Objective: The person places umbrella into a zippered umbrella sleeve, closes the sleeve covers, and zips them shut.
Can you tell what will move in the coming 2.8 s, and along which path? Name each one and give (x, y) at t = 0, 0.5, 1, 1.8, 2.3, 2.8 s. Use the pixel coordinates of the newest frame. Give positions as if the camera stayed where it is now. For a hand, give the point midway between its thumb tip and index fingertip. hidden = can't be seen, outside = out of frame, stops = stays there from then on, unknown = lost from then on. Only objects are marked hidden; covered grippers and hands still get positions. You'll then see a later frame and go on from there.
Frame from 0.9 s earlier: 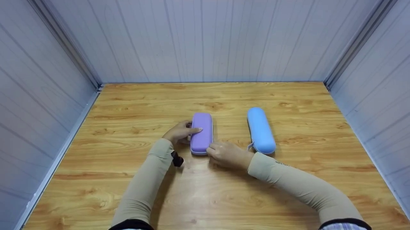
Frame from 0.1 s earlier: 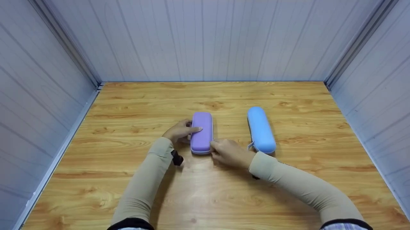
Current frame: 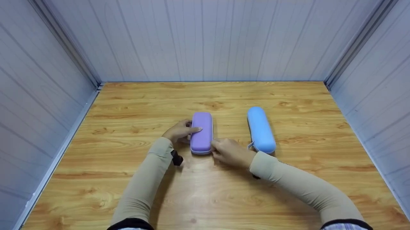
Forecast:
right hand: (211, 150) (214, 147) (213, 145) (214, 147) (216, 147) (230, 136)

